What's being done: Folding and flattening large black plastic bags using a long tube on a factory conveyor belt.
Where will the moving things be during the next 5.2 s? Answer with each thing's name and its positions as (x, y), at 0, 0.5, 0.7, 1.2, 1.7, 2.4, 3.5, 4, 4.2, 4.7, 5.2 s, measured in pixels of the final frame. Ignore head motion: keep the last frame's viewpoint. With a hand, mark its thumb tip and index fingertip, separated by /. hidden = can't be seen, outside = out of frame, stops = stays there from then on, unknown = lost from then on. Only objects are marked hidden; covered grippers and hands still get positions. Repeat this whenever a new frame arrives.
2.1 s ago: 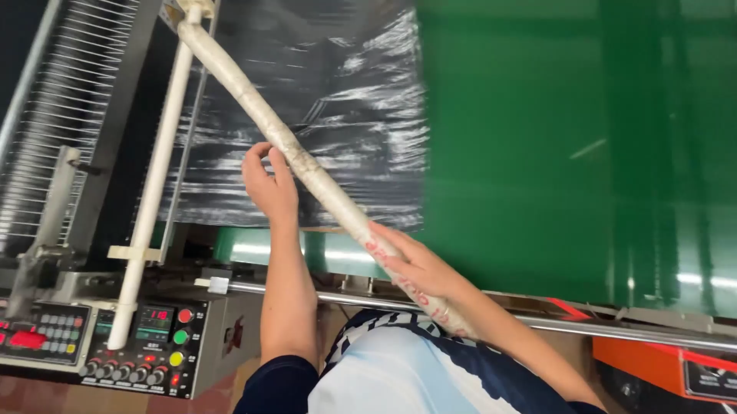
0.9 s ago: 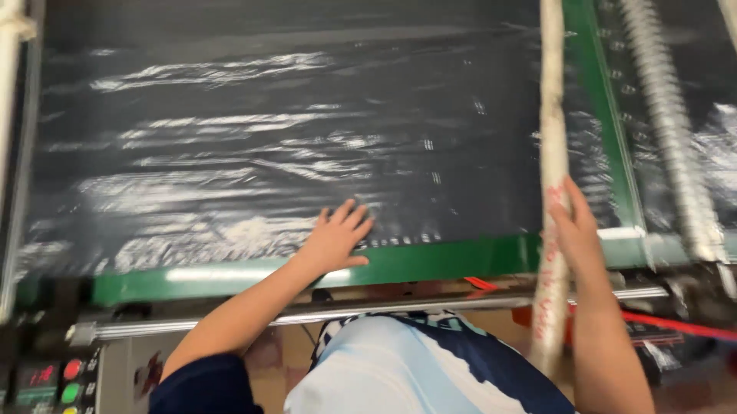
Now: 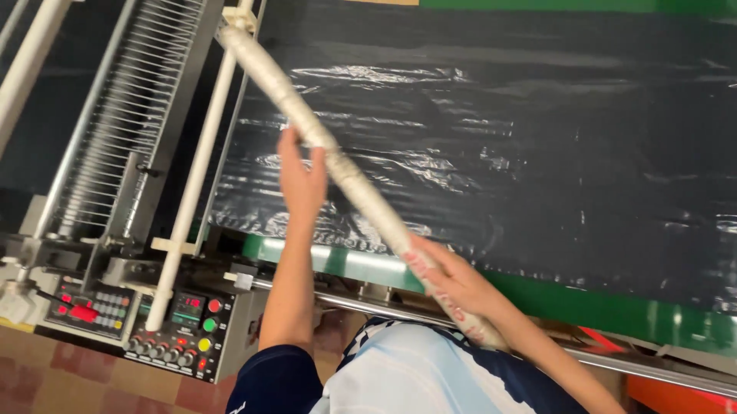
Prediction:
long white tube with red writing: (355, 186) (346, 194) (478, 191) (724, 274) (419, 188) (490, 173) (432, 171) (439, 183) (634, 312) (694, 228) (347, 206)
black plastic bag: hidden (376, 126) (462, 159) (475, 148) (500, 152) hidden hidden hidden hidden hidden hidden
black plastic bag: hidden hidden hidden hidden hidden (452, 146) (519, 146) hidden hidden hidden hidden
black plastic bag: hidden hidden hidden hidden hidden hidden hidden (456, 143) (475, 164) (503, 151) (520, 151)
left hand: (319, 150)/(294, 127) (292, 132)/(278, 117) (345, 122)/(326, 106) (391, 128)/(372, 106) (334, 123)/(314, 99) (349, 117)/(335, 99) (294, 114)/(282, 95) (319, 115)/(306, 102) (379, 127)/(362, 105) (394, 130)/(377, 108) (261, 141)/(243, 123)
right hand: (420, 272)/(408, 238) (391, 253)/(380, 222) (491, 237)/(493, 208) (724, 284)/outside (488, 258)/(479, 216) (506, 215)/(506, 187) (476, 235)/(470, 201) (464, 230)/(457, 200) (635, 250)/(644, 223) (688, 249)/(707, 218) (398, 249)/(379, 225)

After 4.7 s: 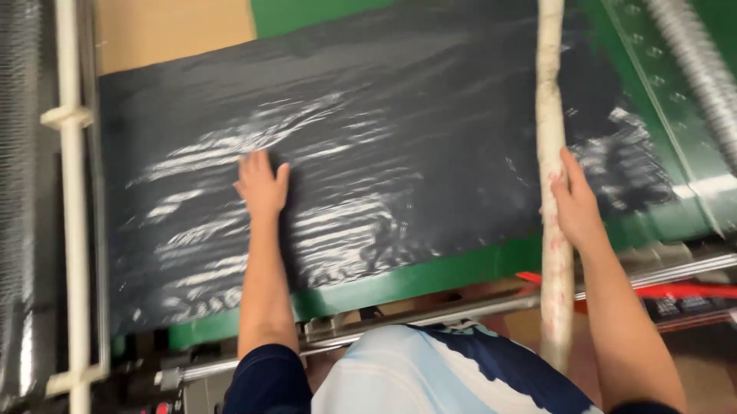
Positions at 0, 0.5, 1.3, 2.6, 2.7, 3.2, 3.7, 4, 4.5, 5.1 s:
long white tube with red writing: (553, 161) (252, 263) (578, 205) (319, 217) (399, 193) (585, 187) (302, 202) (224, 280) (512, 182) (519, 140)
black plastic bag: (374, 155) (388, 151) hidden hidden hidden hidden hidden hidden hidden hidden
black plastic bag: hidden hidden hidden (321, 175) (375, 166) (364, 171) (378, 159) (378, 159) hidden hidden
left hand: (286, 165)/(262, 151) (138, 235)/(111, 225) (283, 168)/(258, 154) (209, 196)/(185, 185) (240, 180)/(214, 169) (298, 164)/(272, 150) (203, 191)/(179, 176) (135, 238)/(114, 226) (259, 179)/(237, 166) (277, 182)/(257, 169)
right hand: (555, 180)/(559, 148) (318, 283)/(293, 266) (573, 201)/(574, 180) (366, 256)/(346, 229) (424, 226)/(413, 200) (583, 170)/(592, 146) (366, 251)/(345, 222) (314, 311)/(284, 291) (518, 190)/(519, 165) (522, 179)/(532, 148)

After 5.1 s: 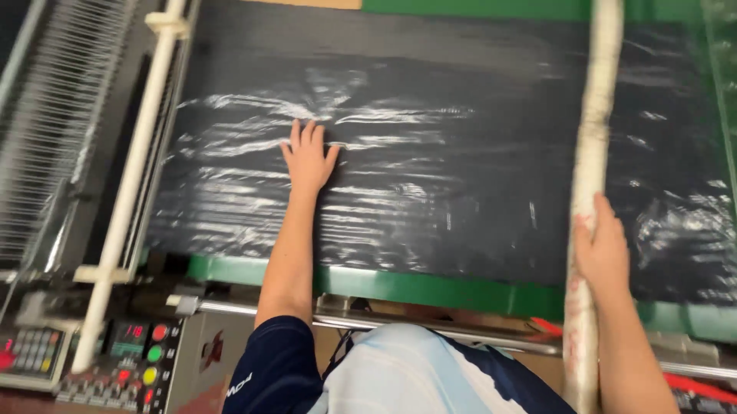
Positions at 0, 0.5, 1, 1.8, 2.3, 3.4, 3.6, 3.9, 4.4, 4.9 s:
long white tube with red writing: (590, 184) (273, 218) (516, 233) (611, 226) (294, 226) (523, 168) (372, 186) (297, 220) (612, 238) (556, 244)
black plastic bag: hidden hidden (404, 146) (434, 152) (469, 160) hidden hidden hidden hidden hidden
black plastic bag: hidden hidden hidden hidden (262, 139) (452, 148) (461, 156) (461, 156) hidden hidden
black plastic bag: hidden hidden hidden hidden hidden hidden hidden (240, 124) (424, 157) (435, 154)
left hand: (336, 146)/(321, 128) (211, 149)/(188, 137) (308, 130)/(287, 113) (347, 139)/(328, 113) (217, 139)/(204, 123) (323, 138)/(307, 120) (261, 140)/(243, 120) (207, 163)/(195, 142) (343, 139)/(327, 120) (376, 150)/(359, 128)
right hand: (581, 222)/(599, 196) (351, 275)/(328, 249) (523, 248)/(526, 229) (608, 253)/(625, 225) (371, 282)/(348, 254) (537, 230)/(540, 195) (418, 240)/(406, 208) (362, 266)/(336, 238) (618, 254)/(627, 230) (559, 276)/(563, 256)

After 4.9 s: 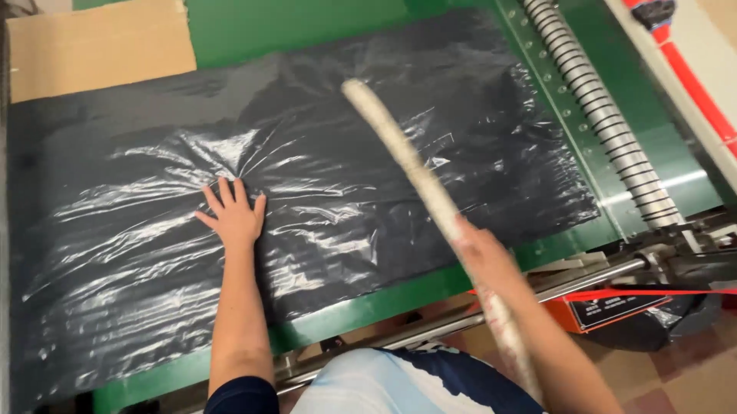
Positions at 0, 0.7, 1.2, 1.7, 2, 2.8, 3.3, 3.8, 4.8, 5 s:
long white tube with red writing: (449, 221) (179, 282) (298, 215) (359, 202) (315, 217) (143, 298) (331, 235) (518, 222) (438, 194) (354, 228)
black plastic bag: hidden hidden hidden hidden hidden hidden (208, 194) (292, 189) (311, 171) (332, 170)
left hand: (262, 196)/(237, 182) (49, 229)/(5, 221) (187, 237)/(172, 223) (217, 232)/(201, 214) (226, 233)/(215, 219) (72, 277)/(56, 265) (164, 241)/(135, 234) (357, 219)/(339, 191) (425, 280)/(419, 261) (322, 277)/(314, 257)
right hand: (461, 249)/(459, 229) (306, 325)/(274, 300) (363, 279)/(343, 248) (386, 259)/(381, 219) (353, 271)/(341, 233) (240, 337)/(213, 313) (352, 250)/(341, 228) (525, 231)/(519, 202) (479, 239)/(462, 206) (414, 273)/(393, 241)

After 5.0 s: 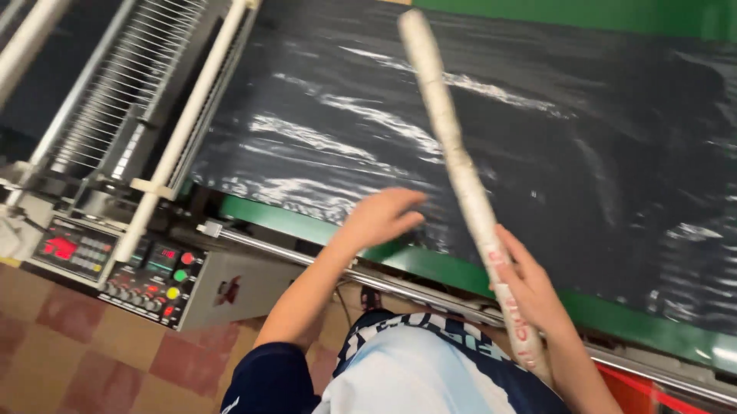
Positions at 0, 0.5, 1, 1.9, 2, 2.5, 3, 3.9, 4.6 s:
long white tube with red writing: (472, 195) (305, 180) (571, 230) (502, 168) (415, 155) (403, 170) (663, 260) (303, 183) (665, 289)
black plastic bag: hidden (258, 90) (438, 128) (461, 127) (461, 127) hidden hidden hidden hidden
black plastic bag: hidden hidden hidden hidden hidden (423, 123) (454, 130) (466, 138) hidden
black plastic bag: hidden hidden hidden hidden hidden hidden hidden (288, 98) (441, 140)
left hand: (423, 217)/(425, 198) (234, 137)/(235, 124) (359, 117)/(345, 99) (323, 110)/(311, 91) (293, 109)/(282, 87) (297, 112)/(289, 97) (381, 132)/(367, 107) (241, 121)/(231, 93) (378, 128)/(364, 105)
right hand: (503, 267)/(501, 228) (356, 232)/(344, 205) (574, 250)/(588, 226) (509, 226)/(518, 192) (438, 218)/(438, 187) (426, 226)/(425, 194) (654, 278)/(681, 257) (355, 239)/(337, 211) (668, 285)/(692, 272)

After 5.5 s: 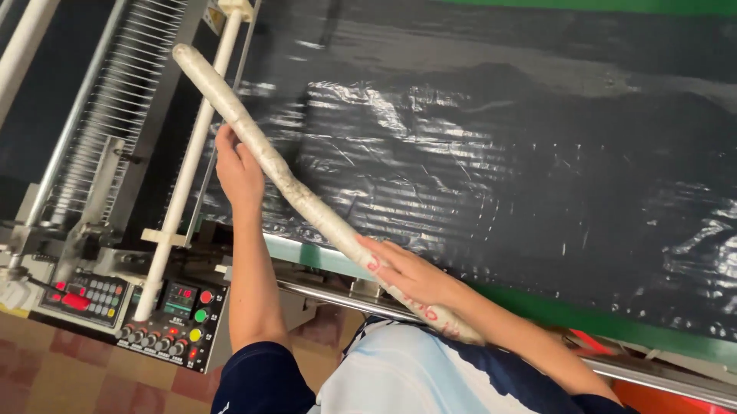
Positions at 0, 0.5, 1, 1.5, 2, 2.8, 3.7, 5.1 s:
long white tube with red writing: (313, 209) (624, 246) (705, 271) (704, 243) (427, 175) (596, 197) (462, 189) (338, 210)
black plastic bag: (265, 115) (463, 148) (479, 148) (481, 144) hidden hidden hidden hidden
black plastic bag: hidden hidden hidden hidden (434, 135) (489, 156) hidden hidden
black plastic bag: hidden hidden hidden hidden hidden hidden (426, 135) (515, 149)
left hand: (239, 147)/(231, 124) (366, 122)/(351, 104) (392, 136)/(375, 113) (376, 134)/(361, 105) (319, 93)/(303, 80) (359, 126)/(345, 104) (322, 125)/(306, 110) (253, 140)/(232, 118)
right hand: (379, 266)/(356, 237) (620, 269)/(635, 241) (707, 284)/(730, 258) (700, 278)/(724, 247) (468, 252)/(459, 215) (603, 243)/(614, 210) (489, 246)/(485, 214) (412, 277)/(392, 246)

